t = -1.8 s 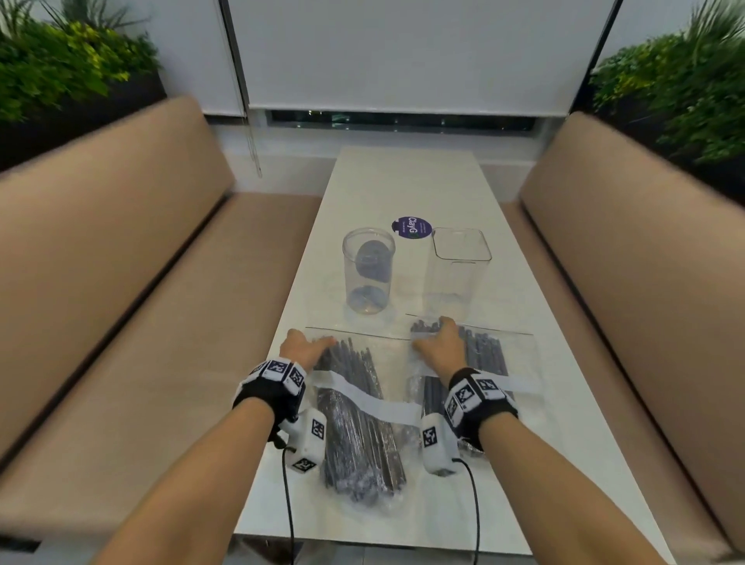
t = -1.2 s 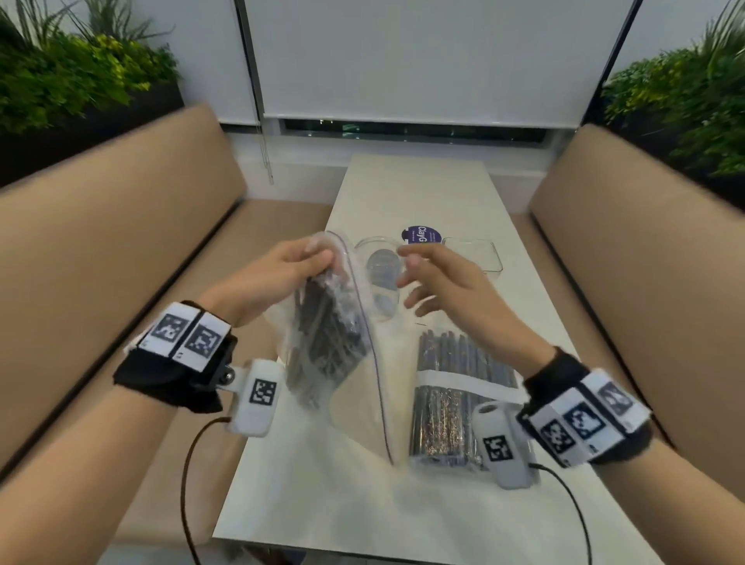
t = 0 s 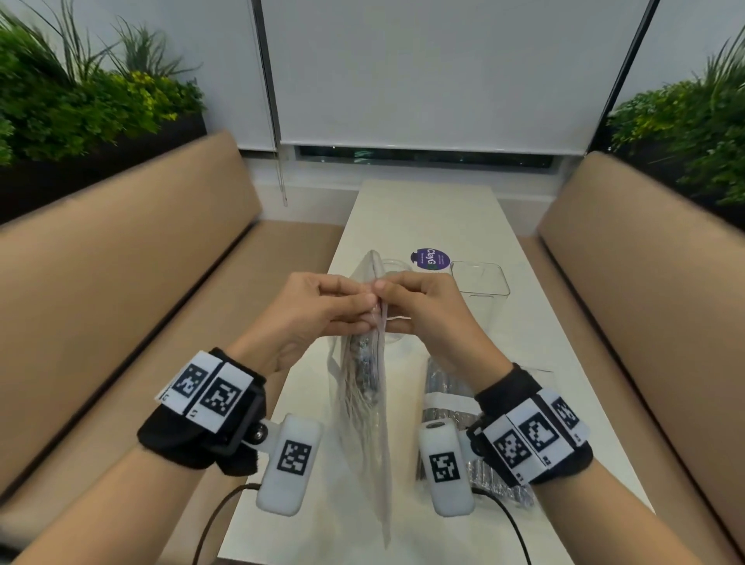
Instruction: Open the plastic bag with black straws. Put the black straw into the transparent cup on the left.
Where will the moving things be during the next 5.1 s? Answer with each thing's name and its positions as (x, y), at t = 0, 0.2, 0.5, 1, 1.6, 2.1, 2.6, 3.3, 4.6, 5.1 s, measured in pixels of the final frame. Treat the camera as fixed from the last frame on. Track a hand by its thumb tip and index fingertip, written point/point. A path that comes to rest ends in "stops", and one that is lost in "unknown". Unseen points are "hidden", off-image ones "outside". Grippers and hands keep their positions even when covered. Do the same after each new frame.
zip bag of thin black straws: (364, 379) (362, 378) (368, 359) (354, 356) (365, 363) (365, 386) (352, 376) (355, 422) (366, 405) (367, 375)
left hand: (374, 300)/(375, 300) (362, 295)/(360, 299) (350, 291)/(365, 289) (333, 326)/(371, 253) (333, 317)/(340, 308) (351, 306)/(363, 322) (293, 317)/(309, 330) (320, 425)/(329, 327) (353, 418)/(348, 368) (378, 397)/(344, 327)
right hand: (379, 287)/(370, 296) (389, 291)/(380, 306) (391, 281)/(403, 294) (358, 308)/(378, 266) (417, 305)/(397, 321) (376, 324)/(375, 314) (395, 311)/(376, 314) (373, 379)/(364, 373) (404, 384)/(393, 376) (380, 339)/(376, 319)

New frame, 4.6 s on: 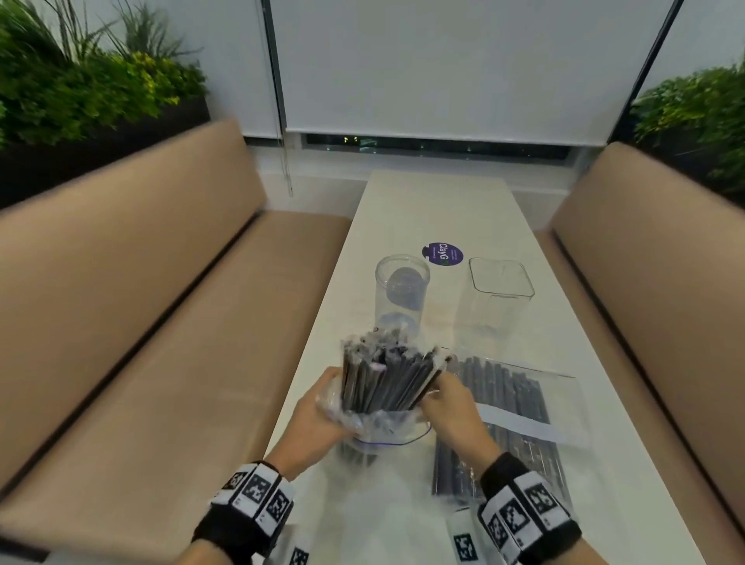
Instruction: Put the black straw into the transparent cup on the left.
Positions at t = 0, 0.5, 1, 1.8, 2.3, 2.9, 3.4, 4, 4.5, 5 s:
zip bag of thin black straws: (380, 414) (382, 381) (389, 337) (379, 351) (345, 353) (342, 348) (348, 348) (357, 348) (356, 332) (356, 329)
bunch of black straws: hidden hidden (424, 216) (427, 203) (417, 152) (385, 249) (365, 229) stops
bunch of black straws: hidden hidden hidden hidden hidden hidden hidden (373, 296) (392, 256) (435, 169)
left hand: (365, 429)/(361, 373) (394, 408)/(356, 329) (381, 337)/(376, 294) (372, 341)/(372, 317) (331, 350)/(336, 330) (331, 345)/(336, 330) (341, 348)/(343, 337) (340, 352)/(345, 330) (343, 336)/(337, 292) (334, 335)/(335, 319)
right hand: (421, 392)/(408, 382) (396, 343)/(392, 321) (412, 251)/(409, 246) (440, 173)/(441, 179) (437, 127)/(443, 130) (393, 222)/(418, 202) (332, 295)/(353, 274) (375, 265)/(370, 270) (397, 219)/(385, 223) (458, 115)/(454, 114)

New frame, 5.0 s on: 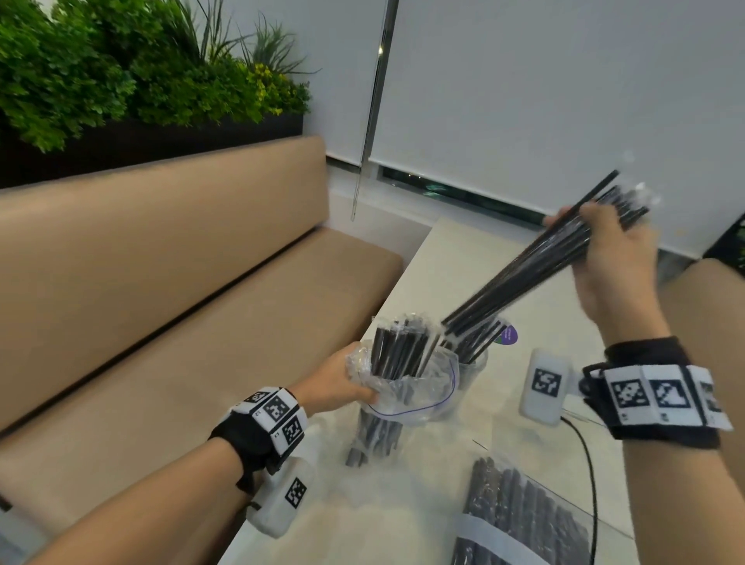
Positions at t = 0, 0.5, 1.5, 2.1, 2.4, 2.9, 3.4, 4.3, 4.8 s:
zip bag of thin black straws: (396, 402) (382, 402) (395, 408) (404, 413) (408, 409) (415, 417) (408, 412) (403, 411) (394, 427)
bunch of black straws: (541, 259) (492, 294) hidden hidden hidden hidden hidden hidden hidden
bunch of black straws: hidden hidden hidden (463, 334) (481, 318) (445, 372) (551, 240) (465, 336) hidden
left hand: (369, 400)/(376, 385) (358, 396)/(368, 377) (366, 410)/(387, 361) (374, 408)/(393, 375) (379, 404)/(400, 371) (391, 404)/(409, 365) (382, 407)/(403, 371) (377, 406)/(394, 368) (380, 411)/(408, 381)
right hand: (587, 209)/(585, 207) (511, 254)/(512, 243) (416, 325)/(446, 294) (487, 255)/(485, 270) (512, 240)/(514, 249) (443, 318)/(439, 324) (582, 163)/(586, 164) (482, 298)/(505, 266) (381, 381)/(401, 356)

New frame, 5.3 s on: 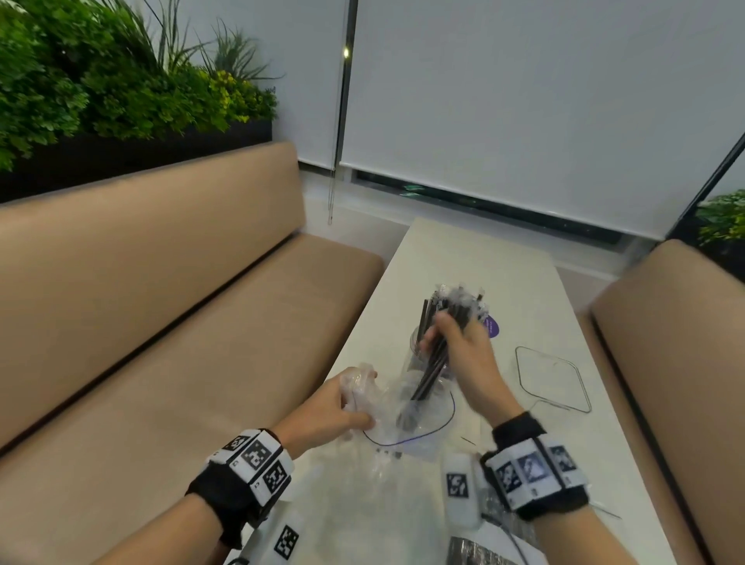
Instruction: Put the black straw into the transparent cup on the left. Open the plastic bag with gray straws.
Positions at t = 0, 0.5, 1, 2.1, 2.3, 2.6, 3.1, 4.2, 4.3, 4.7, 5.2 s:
zip bag of thin black straws: (393, 437) (369, 498) stops
zip bag of thick gray straws: (506, 536) (506, 536) (506, 536) (506, 536) (506, 536) (506, 536) outside outside outside outside outside
bunch of black straws: (435, 363) (489, 276) hidden hidden hidden hidden hidden hidden hidden hidden hidden
left hand: (371, 424)/(378, 380) (336, 408)/(322, 412) unknown
right hand: (441, 313)/(433, 320) (512, 214)/(532, 182) unknown

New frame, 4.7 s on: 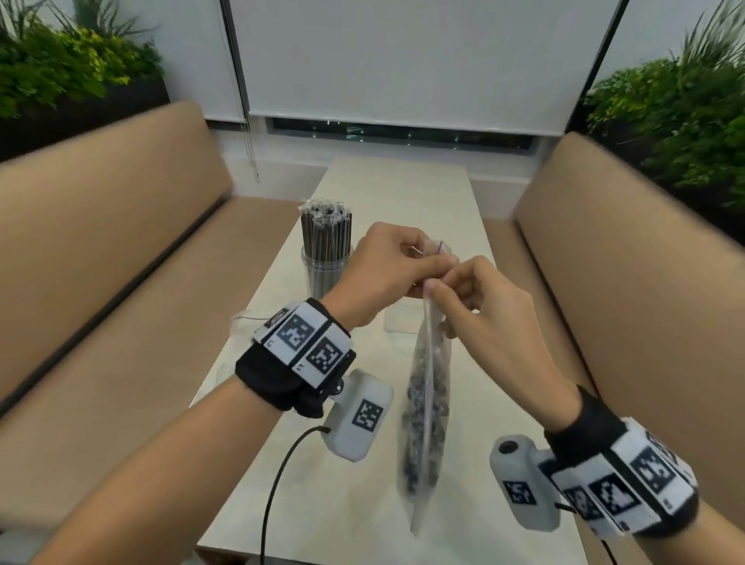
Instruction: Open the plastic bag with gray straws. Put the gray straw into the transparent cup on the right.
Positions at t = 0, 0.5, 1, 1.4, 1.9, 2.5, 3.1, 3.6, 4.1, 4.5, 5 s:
zip bag of thick gray straws: (426, 402) (429, 397) (412, 391) (412, 356) (439, 340) (463, 359) (477, 403) (459, 391) (468, 412) (471, 392) (437, 376)
left hand: (451, 261)/(443, 268) (452, 285)/(448, 270) (425, 275)/(442, 275) (390, 296)/(434, 273) (343, 307)/(384, 287) (410, 338)/(428, 277) (466, 429)/(432, 306) (466, 428)/(394, 323) (439, 430)/(411, 348) (448, 412)/(444, 320) (438, 402)/(383, 310)
right hand: (432, 280)/(442, 288) (446, 256)/(452, 269) (466, 275)/(476, 278) (463, 305)/(457, 278) (538, 338)/(519, 340) (547, 390)/(515, 389) (530, 423)/(498, 370) (499, 384)/(471, 373) (514, 377)/(502, 382) (499, 332)/(472, 350) (460, 336)/(435, 327)

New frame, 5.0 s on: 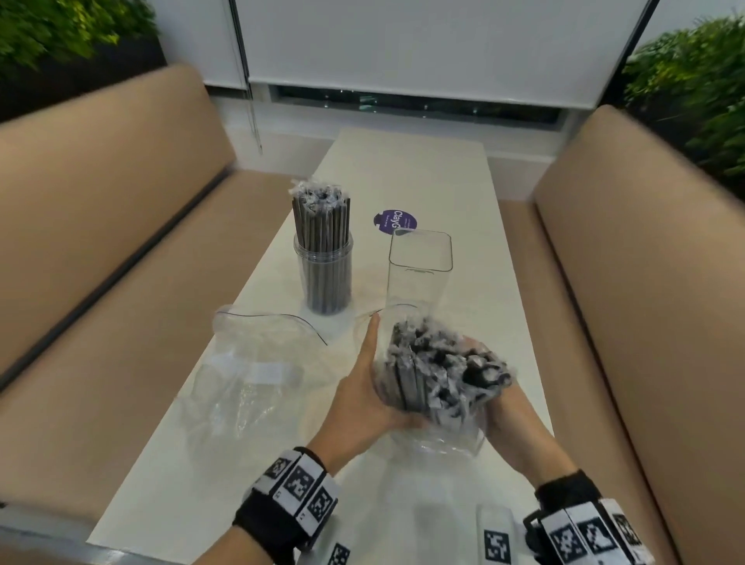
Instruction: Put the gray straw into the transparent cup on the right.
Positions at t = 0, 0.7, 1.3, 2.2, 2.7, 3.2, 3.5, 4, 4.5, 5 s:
zip bag of thick gray straws: (436, 390) (399, 360) (400, 375) (409, 387) (399, 368) (387, 370) (393, 365) (397, 365) (398, 348) (392, 355)
bunch of thick gray straws: hidden hidden hidden (473, 299) (590, 106) (442, 225) (432, 250) (441, 234) stops
bunch of thick gray straws: hidden hidden hidden hidden hidden hidden hidden hidden (431, 306) (479, 232)
left hand: (435, 425)/(378, 314) (384, 370)/(363, 301) (396, 361)/(398, 330) (419, 376)/(391, 313) (383, 345)/(381, 312) (376, 343)/(372, 313) (376, 337)/(375, 299) (363, 346)/(374, 292) (353, 331)/(370, 271) (348, 334)/(364, 280)
right hand: (464, 350)/(436, 337) (409, 379)/(424, 304) (417, 333)/(422, 308) (458, 284)/(462, 281) (581, 73)/(601, 68) (434, 205)/(442, 212) (436, 206)/(458, 206) (373, 350)/(429, 254) (421, 287)/(420, 269) (498, 173)/(487, 176)

